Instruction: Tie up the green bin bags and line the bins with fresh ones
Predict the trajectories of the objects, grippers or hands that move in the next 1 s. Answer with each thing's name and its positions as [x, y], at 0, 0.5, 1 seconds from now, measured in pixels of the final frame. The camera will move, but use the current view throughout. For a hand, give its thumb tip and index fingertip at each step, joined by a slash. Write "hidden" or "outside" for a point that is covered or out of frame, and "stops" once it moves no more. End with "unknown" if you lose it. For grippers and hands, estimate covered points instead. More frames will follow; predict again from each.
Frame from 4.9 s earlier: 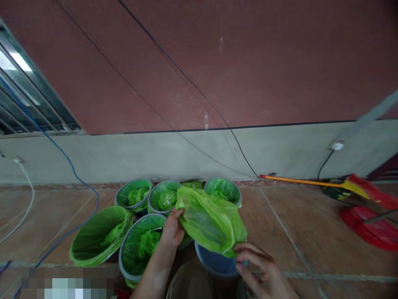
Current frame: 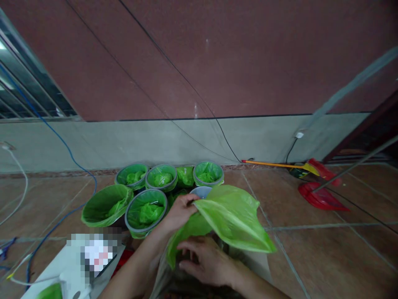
green plastic bin bag: [224, 218] [188, 222] [182, 226]
left hand: [202, 209]/[203, 207] [164, 219]/[164, 212] [150, 226]/[149, 221]
right hand: [183, 266]/[177, 256] [211, 196]/[205, 205] [211, 196]/[210, 195]

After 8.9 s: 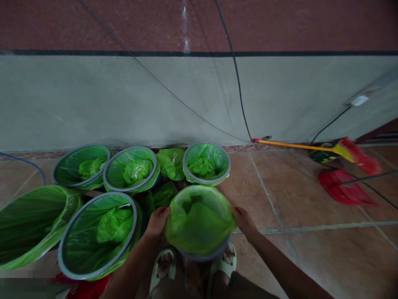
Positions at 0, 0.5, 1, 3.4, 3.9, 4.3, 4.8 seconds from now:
green plastic bin bag: [200, 219] [201, 220] [201, 222] [201, 221] [201, 220] [201, 223] [201, 232]
left hand: [171, 208]/[172, 212] [167, 223]/[168, 222] [166, 233]/[166, 228] [207, 259]/[207, 237] [210, 279]/[206, 254] [180, 187]/[181, 188] [187, 205]/[185, 187]
right hand: [231, 208]/[229, 212] [232, 224]/[232, 226] [240, 234]/[236, 230] [234, 222]/[234, 214] [224, 215]/[227, 207] [217, 190]/[213, 191] [226, 213]/[226, 208]

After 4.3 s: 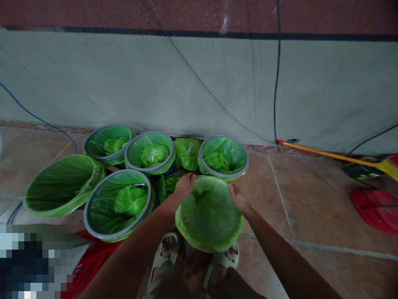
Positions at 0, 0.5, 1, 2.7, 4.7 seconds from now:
green plastic bin bag: [209, 213] [207, 222] [212, 224] [209, 220] [209, 218]
blue plastic bin: [209, 218] [207, 225] [212, 227] [209, 222] [210, 220]
left hand: [193, 176]/[193, 177] [197, 194]/[197, 176] [199, 181]/[199, 191] [196, 190]/[200, 183] [203, 185]/[204, 181]
right hand: [230, 184]/[225, 185] [236, 209]/[236, 204] [225, 184]/[220, 185] [227, 193]/[224, 190] [223, 190]/[222, 184]

